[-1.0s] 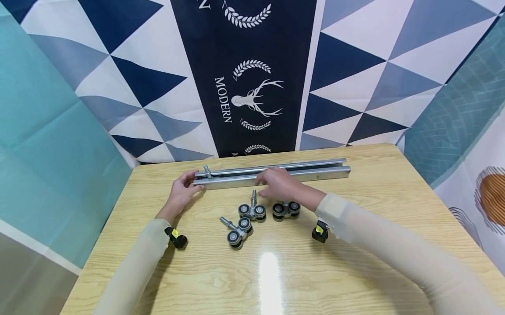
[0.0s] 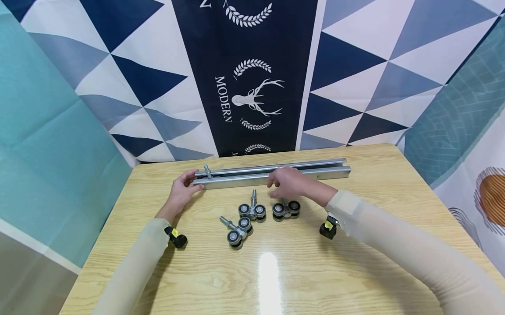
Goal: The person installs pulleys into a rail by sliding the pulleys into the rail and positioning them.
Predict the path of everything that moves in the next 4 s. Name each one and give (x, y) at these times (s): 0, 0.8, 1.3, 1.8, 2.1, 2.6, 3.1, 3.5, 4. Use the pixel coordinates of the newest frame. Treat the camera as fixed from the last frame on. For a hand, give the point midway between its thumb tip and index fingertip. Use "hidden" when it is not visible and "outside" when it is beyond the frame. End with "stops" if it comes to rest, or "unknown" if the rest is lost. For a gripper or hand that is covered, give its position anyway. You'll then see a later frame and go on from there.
right hand: (277, 192) (283, 198) (284, 198) (287, 194) (288, 189) (290, 187) (289, 188) (292, 189) (298, 191)

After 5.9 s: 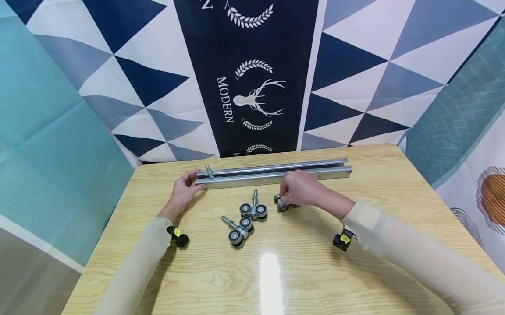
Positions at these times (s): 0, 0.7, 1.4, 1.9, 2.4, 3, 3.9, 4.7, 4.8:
four-wheel metal pulley with threaded stem: (286, 202) (286, 203) (286, 202) (288, 199) (290, 195) (297, 193) (315, 183) (330, 174) (332, 174)
right hand: (291, 200) (296, 197) (300, 195) (302, 191) (303, 186) (311, 183) (327, 177) (339, 167) (341, 166)

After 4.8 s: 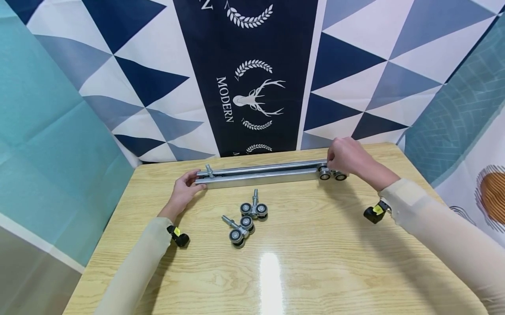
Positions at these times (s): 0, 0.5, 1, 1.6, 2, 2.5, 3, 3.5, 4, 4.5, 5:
four-wheel metal pulley with threaded stem: (332, 172) (337, 169) (342, 165) (349, 161) (357, 159) (363, 157) (363, 160) (363, 162) (360, 165) stops
right hand: (341, 165) (346, 161) (352, 156) (359, 152) (368, 151) (373, 149) (373, 152) (373, 155) (368, 158) (367, 160) (363, 159)

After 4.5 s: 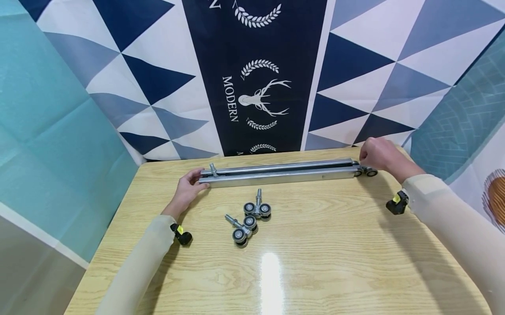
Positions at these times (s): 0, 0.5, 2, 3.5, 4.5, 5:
four-wheel metal pulley with threaded stem: (365, 170) (363, 169) (344, 160) (342, 162) (337, 163) (324, 164)
right hand: (372, 162) (368, 161) (348, 161) (349, 154) (347, 155) (334, 157)

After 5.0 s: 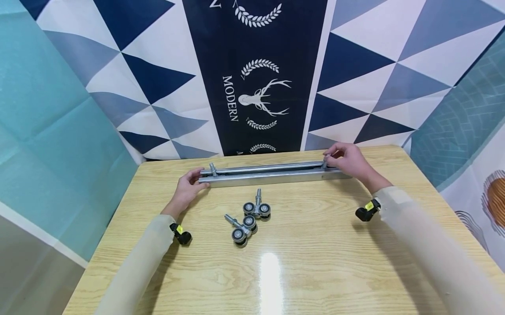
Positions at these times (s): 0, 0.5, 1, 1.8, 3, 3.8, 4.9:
four-wheel metal pulley with threaded stem: (324, 164) (308, 165) (296, 167) (271, 169) (252, 170) stops
right hand: (334, 158) (316, 159) (303, 160) (277, 162) (257, 164) (254, 163) (258, 172)

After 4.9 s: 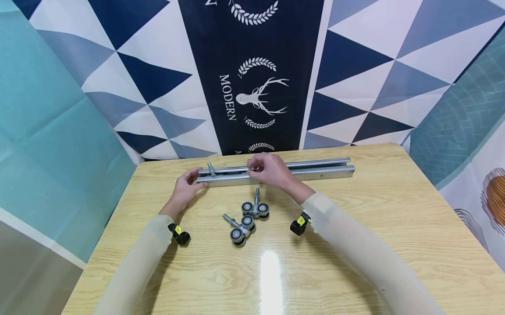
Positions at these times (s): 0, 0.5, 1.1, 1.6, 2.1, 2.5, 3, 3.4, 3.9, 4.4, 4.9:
right hand: (256, 172) (255, 181) (258, 190) (260, 194) (261, 193) (261, 193) (263, 192) (267, 191) (269, 190) (272, 187) (273, 185)

